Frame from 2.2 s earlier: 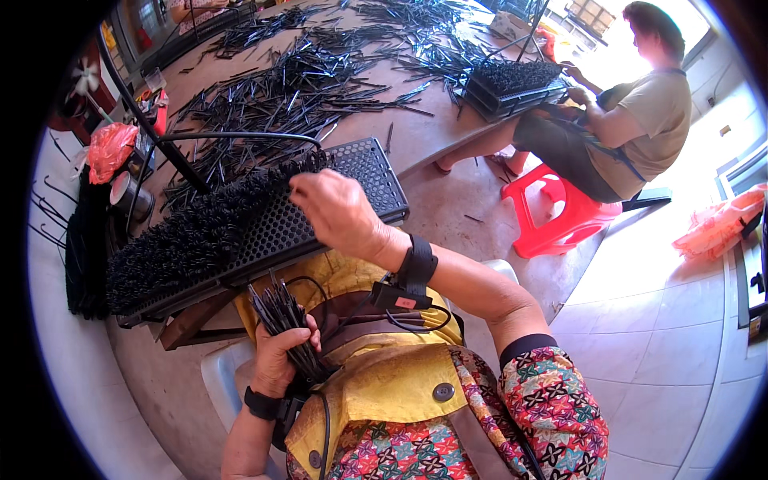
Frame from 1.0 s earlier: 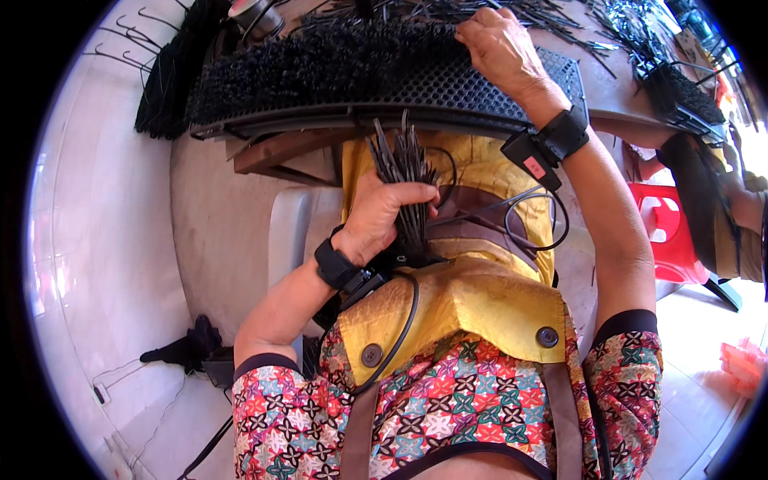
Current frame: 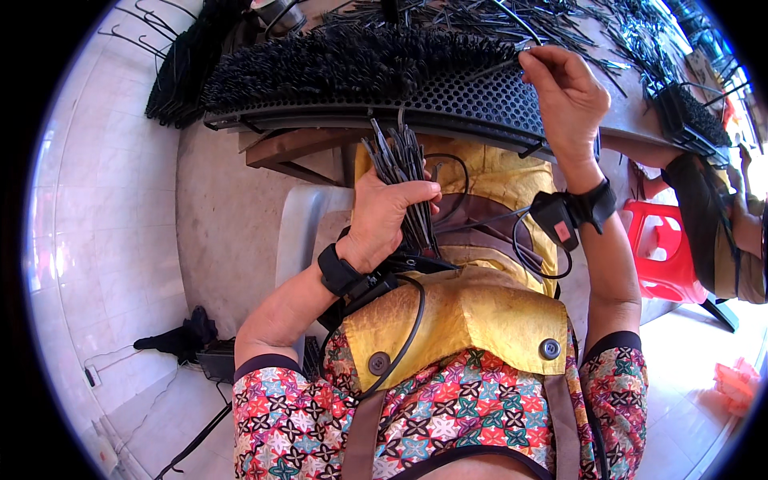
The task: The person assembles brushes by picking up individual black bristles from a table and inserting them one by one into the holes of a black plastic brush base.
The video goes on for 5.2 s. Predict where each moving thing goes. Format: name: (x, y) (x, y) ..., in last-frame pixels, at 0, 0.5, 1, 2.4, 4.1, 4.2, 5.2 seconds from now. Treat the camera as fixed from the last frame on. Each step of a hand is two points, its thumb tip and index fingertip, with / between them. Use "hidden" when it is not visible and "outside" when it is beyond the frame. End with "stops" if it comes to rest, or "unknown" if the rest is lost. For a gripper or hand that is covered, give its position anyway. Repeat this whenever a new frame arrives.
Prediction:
left hand: (435, 186)/(425, 170) (434, 185)/(426, 169) (438, 185)/(436, 176) (429, 181)/(424, 172) (443, 195)/(443, 186) stops
right hand: (525, 57)/(530, 52) (464, 47)/(465, 42) (449, 176)/(448, 164) (441, 122)/(441, 104) (479, 117)/(477, 107) (482, 114)/(480, 104) (447, 81)/(444, 65)

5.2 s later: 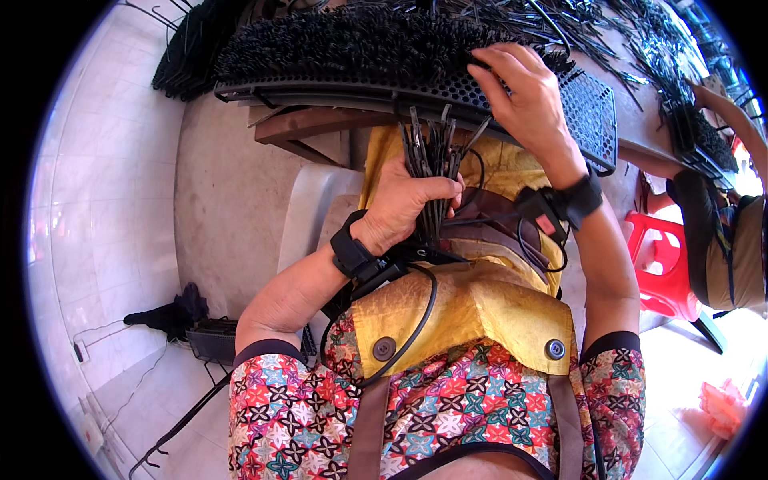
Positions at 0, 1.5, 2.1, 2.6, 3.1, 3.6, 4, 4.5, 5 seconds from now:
bundle of black bristles: (431, 173) (432, 167) (437, 198) (433, 173) (436, 167) (426, 162) stops
single black bristle: hidden (471, 164) (526, 57) hidden hidden hidden hidden hidden hidden
left hand: (459, 188)/(459, 178) (462, 184)/(459, 158) (461, 215)/(462, 193) (459, 188)/(458, 177) (465, 182)/(463, 162) (454, 173)/(449, 159) stops
right hand: (477, 72)/(476, 57) (484, 154)/(494, 143) (545, 38)/(554, 30) (506, 36)/(517, 38) (474, 124)/(479, 118) (552, 56)/(557, 44) (522, 39)/(525, 19) (508, 60)/(507, 44) (482, 133)/(481, 123)

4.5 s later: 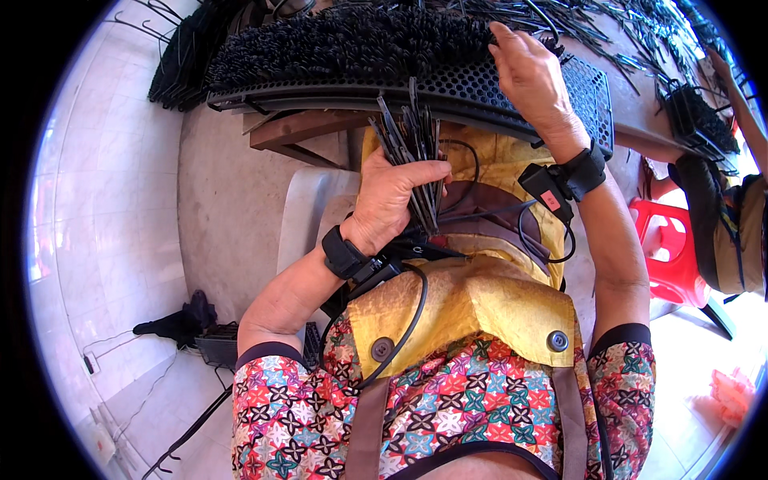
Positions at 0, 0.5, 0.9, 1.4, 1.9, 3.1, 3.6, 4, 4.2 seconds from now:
bundle of black bristles: (415, 157) (415, 158) (420, 163) (426, 167) (417, 162) (421, 176) (429, 189) stops
left hand: (445, 165)/(437, 150) (444, 166)/(439, 152) (449, 170)/(442, 158) (460, 184)/(453, 169) (445, 171)/(441, 162) (446, 181)/(447, 161) (456, 206)/(464, 181) (453, 213)/(460, 189) (453, 210)/(458, 187)
right hand: (495, 51)/(493, 34) (472, 126)/(471, 116) (504, 39)/(507, 29) (452, 92)/(453, 85) (487, 29)/(494, 21) (470, 142)/(470, 145) (470, 164)/(474, 161) (469, 180)/(468, 171) (471, 190)/(471, 182)

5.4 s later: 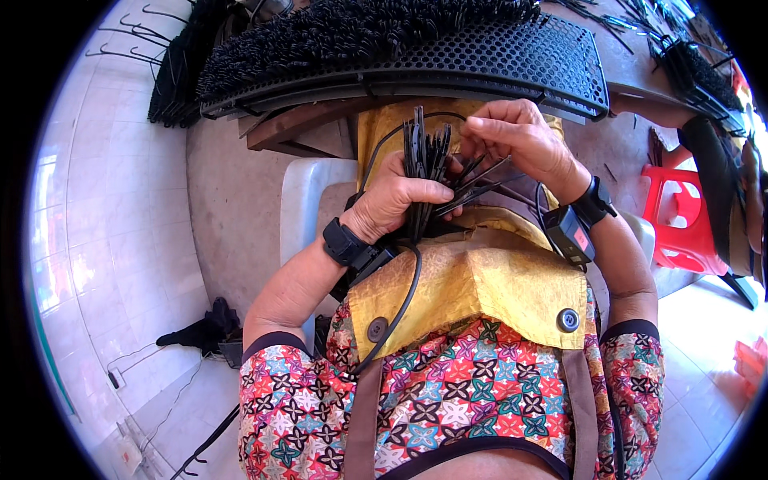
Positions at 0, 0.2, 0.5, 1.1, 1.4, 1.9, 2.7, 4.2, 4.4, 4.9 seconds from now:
bundle of black bristles: (425, 172) (426, 172) (436, 176) (437, 172) (427, 168) (425, 169) (391, 152) (385, 153) (389, 150) (408, 163)
single black bristle: hidden hidden hidden (479, 134) (505, 123) (465, 155) (477, 13) hidden hidden hidden
left hand: (449, 194)/(457, 169) (451, 195)/(459, 168) (459, 199)/(467, 176) (461, 196)/(466, 180) (455, 180)/(458, 170) (456, 180)/(459, 161) (413, 151)/(411, 149) (407, 146)/(408, 143) (415, 147)/(414, 141) (439, 177)/(437, 154)
right hand: (471, 126)/(468, 138) (454, 127)/(451, 132) (466, 131)/(462, 134) (500, 87)/(495, 92) (538, 65)/(529, 68) (476, 124)/(471, 127) outside (506, 190)/(498, 179) (498, 179)/(492, 171) (472, 167)/(477, 178)

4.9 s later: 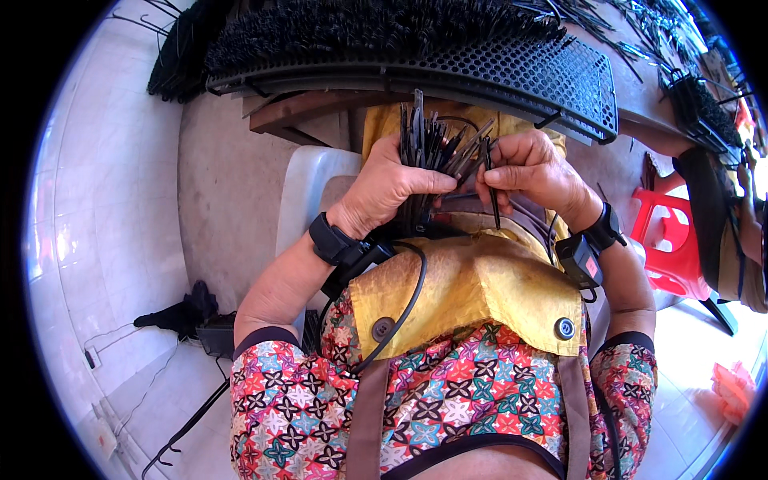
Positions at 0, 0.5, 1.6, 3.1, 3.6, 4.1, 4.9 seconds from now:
bundle of black bristles: (422, 163) (421, 170) (403, 148) hidden (410, 154) stops
left hand: (453, 181)/(452, 157) (445, 195)/(449, 169) (427, 149)/(426, 142) unknown
right hand: (485, 175)/(488, 186) (530, 196)/(523, 195) (466, 35)/(454, 14) (510, 19)/(513, 5) (485, 39)/(479, 24) (465, 38)/(465, 32) (516, 49)/(519, 40)

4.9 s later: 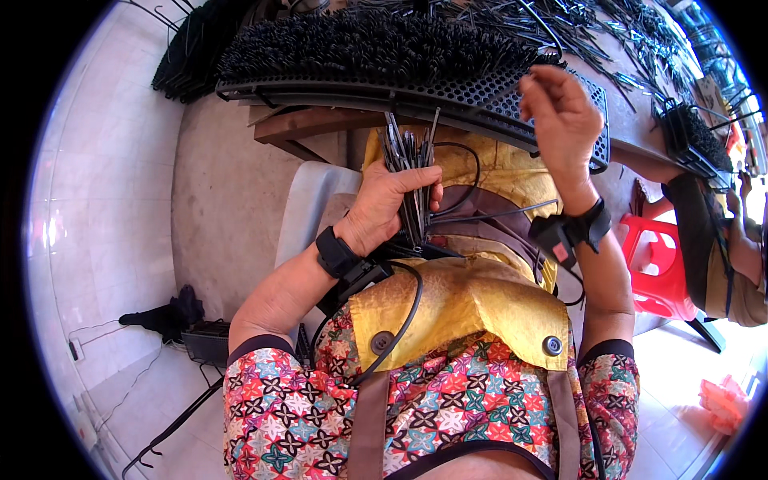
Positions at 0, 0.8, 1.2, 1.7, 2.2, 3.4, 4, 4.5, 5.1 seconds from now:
bundle of black bristles: (410, 175) (417, 179) (423, 189) (424, 194) (426, 193) (415, 176) (429, 182) stops
single black bristle: hidden hidden (454, 184) (463, 200) (464, 198) hidden hidden hidden hidden
left hand: (435, 172)/(434, 166) (445, 181)/(441, 176) (445, 201)/(451, 187) (448, 206)/(453, 186) (456, 205)/(448, 183) (438, 176)/(438, 166) (456, 190)/(450, 179) (462, 199)/(460, 181) (457, 186)/(455, 173)
right hand: (520, 83)/(523, 74) (480, 90)/(478, 66) (465, 154)/(463, 151) (468, 179)/(465, 168) (469, 181)/(473, 176) (465, 203)/(460, 182) (483, 149)/(486, 142) (485, 184)/(500, 164) (491, 160)/(494, 152)

